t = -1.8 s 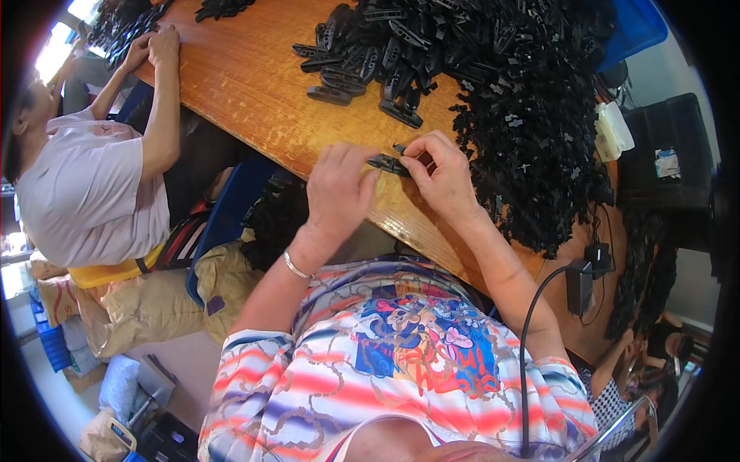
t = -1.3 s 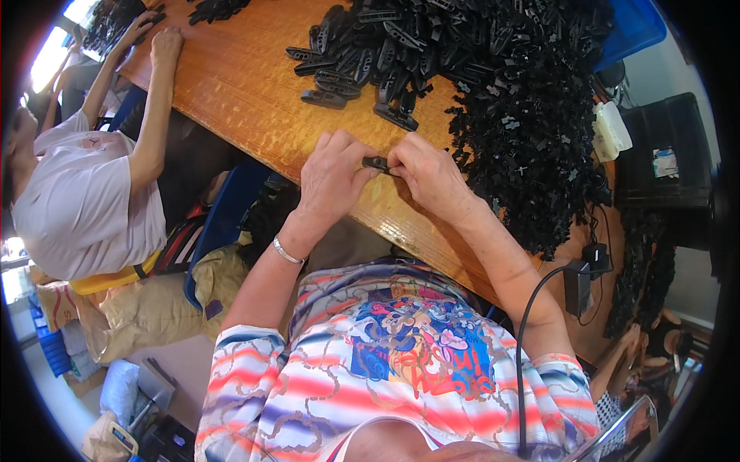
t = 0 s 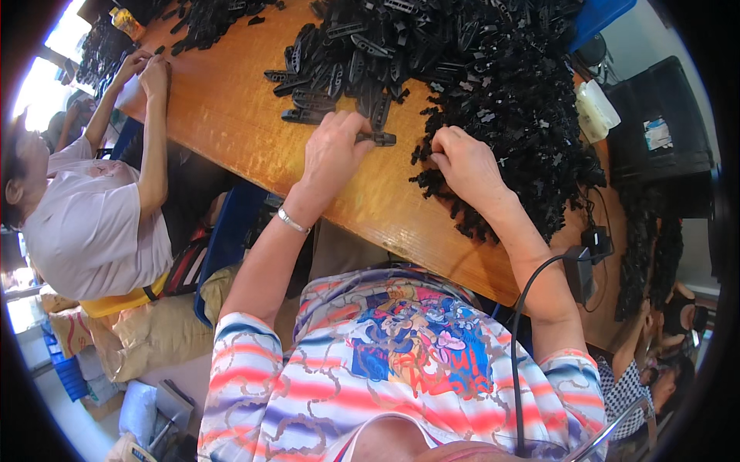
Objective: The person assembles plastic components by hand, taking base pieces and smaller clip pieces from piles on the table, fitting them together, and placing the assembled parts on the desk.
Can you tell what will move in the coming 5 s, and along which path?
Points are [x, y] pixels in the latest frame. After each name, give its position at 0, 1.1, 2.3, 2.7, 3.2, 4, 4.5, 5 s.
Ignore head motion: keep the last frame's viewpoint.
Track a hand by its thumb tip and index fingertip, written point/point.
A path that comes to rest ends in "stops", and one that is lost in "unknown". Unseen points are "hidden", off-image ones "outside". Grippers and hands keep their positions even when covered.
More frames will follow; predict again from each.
black oblong plastic base piece: [375, 139] [351, 166] hidden hidden hidden hidden hidden hidden
black oblong plastic base piece: [380, 112] [380, 112] [382, 112] [372, 142] [363, 139] [350, 153] [372, 161] hidden
small black plastic clip: [432, 156] [363, 165] hidden hidden hidden hidden hidden hidden
small black plastic clip: hidden hidden [415, 162] [404, 151] [375, 143] [360, 153] hidden hidden
left hand: [368, 144]/[363, 131] [355, 174]/[354, 160] [386, 130]/[377, 116] [359, 142]/[352, 138] [361, 151]/[350, 141] [352, 159]/[353, 146] [359, 152]/[356, 149] [270, 172]/[268, 165]
right hand: [437, 159]/[436, 150] [372, 170]/[375, 165] [427, 180]/[426, 175] [399, 160]/[410, 151] [377, 149]/[392, 141] [370, 157]/[373, 150] [375, 156]/[389, 151] [432, 200]/[428, 193]

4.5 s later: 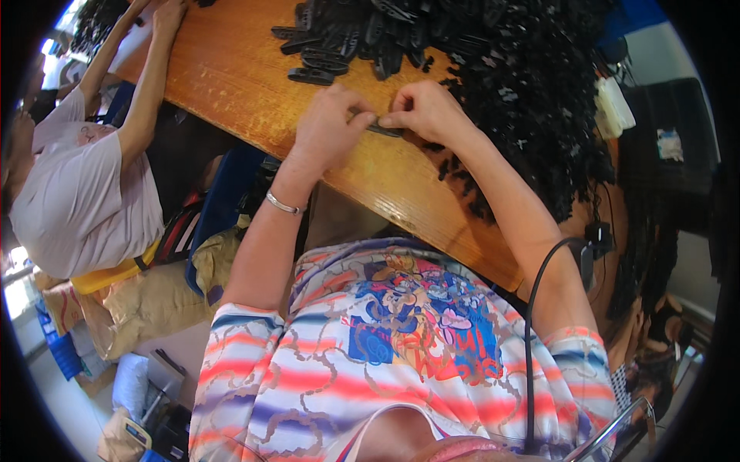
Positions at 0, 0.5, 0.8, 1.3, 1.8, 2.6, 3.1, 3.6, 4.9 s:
black oblong plastic base piece: [311, 76] [311, 76] [311, 81] [337, 110] [344, 119] [360, 127] hidden hidden hidden
black oblong plastic base piece: hidden hidden hidden [325, 67] [325, 67] [325, 67] [325, 67] [324, 65] [347, 113]
small black plastic clip: hidden [433, 149] [419, 166] [378, 134] [356, 120] hidden hidden hidden hidden
small black plastic clip: hidden hidden hidden hidden hidden hidden [431, 144] [410, 153] [359, 111]
left hand: [369, 118]/[365, 114] [271, 134]/[269, 126] [306, 91]/[303, 77] [342, 126]/[336, 115] [339, 123]/[341, 108] [346, 117]/[339, 112] [281, 120]/[278, 113] [325, 82]/[326, 66] [341, 121]/[340, 107]
right hand: [385, 123]/[400, 119] [442, 173]/[440, 166] [427, 174]/[431, 166] [375, 149]/[393, 137] [358, 128]/[370, 120] [360, 120]/[379, 118] [436, 152]/[435, 142] [409, 160]/[418, 150] [370, 116]/[374, 109]

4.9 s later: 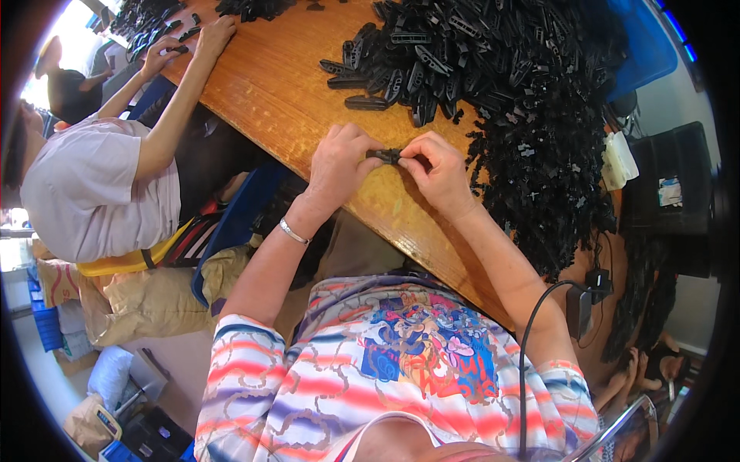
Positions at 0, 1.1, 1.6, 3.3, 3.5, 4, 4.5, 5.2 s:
black oblong plastic base piece: [367, 103] [367, 103] [369, 106] [395, 152] [392, 155] [391, 153] [378, 171] hidden
small black plastic clip: hidden hidden [449, 183] [412, 154] [402, 156] [400, 155] hidden hidden
left hand: [376, 161]/[377, 148] [308, 172]/[305, 169] [362, 114]/[363, 101] [382, 159]/[382, 146] [382, 160]/[384, 147] [388, 154]/[388, 146] [364, 161]/[358, 158] [404, 124]/[420, 117]
right hand: [404, 161]/[409, 155] [443, 189]/[446, 183] [462, 188]/[457, 181] [413, 164]/[422, 159] [409, 159]/[414, 154] [408, 159]/[410, 154] [426, 171]/[435, 168] [464, 212]/[465, 205]

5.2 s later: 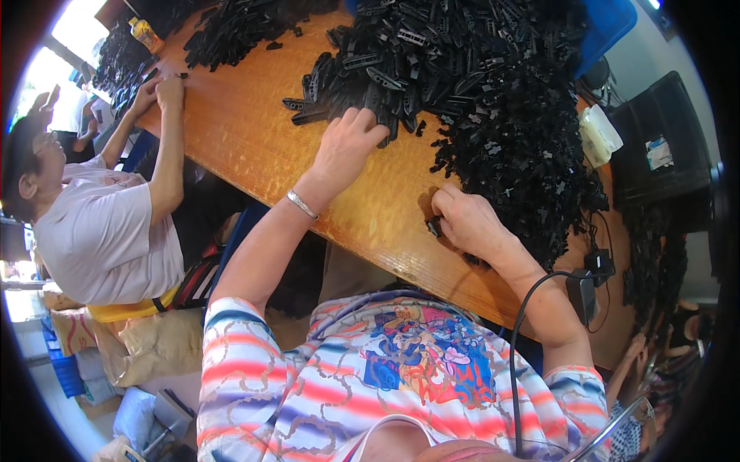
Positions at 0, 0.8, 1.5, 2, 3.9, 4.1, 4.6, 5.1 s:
black oblong plastic base piece: [380, 131] [375, 181] [365, 180] [376, 187] hidden hidden hidden hidden
small black plastic clip: [434, 224] [393, 182] [374, 180] hidden hidden hidden hidden hidden
small black plastic clip: hidden hidden hidden hidden [419, 203] [406, 189] [392, 189] hidden
left hand: [370, 143]/[383, 133] [366, 190]/[366, 174] [364, 188]/[363, 173] [368, 186]/[364, 177] [377, 194]/[373, 179] [376, 193]/[371, 182] [379, 194]/[376, 183] [382, 193]/[379, 184]
right hand: [442, 218]/[441, 211] [394, 191]/[405, 184] [384, 186]/[388, 181] [385, 182]/[389, 177] [423, 215]/[430, 210] [411, 197]/[418, 192] [400, 192]/[404, 187] [399, 192]/[402, 186]

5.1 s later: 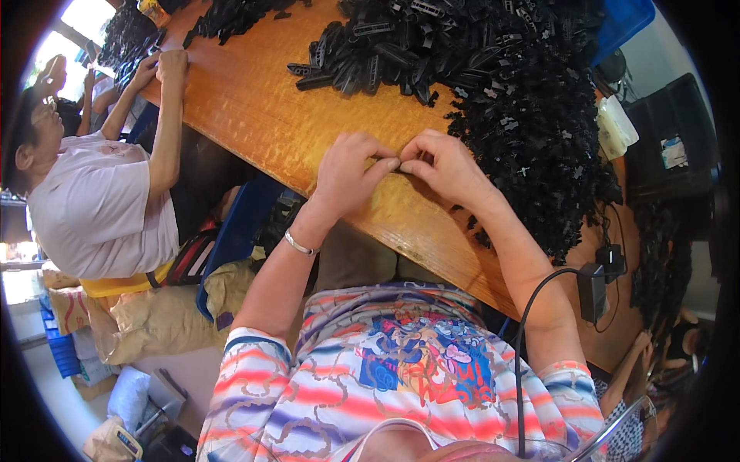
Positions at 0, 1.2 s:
left hand: [389, 167]/[385, 156] [315, 94]/[312, 81]
right hand: [407, 166]/[410, 160] [457, 175]/[448, 167]

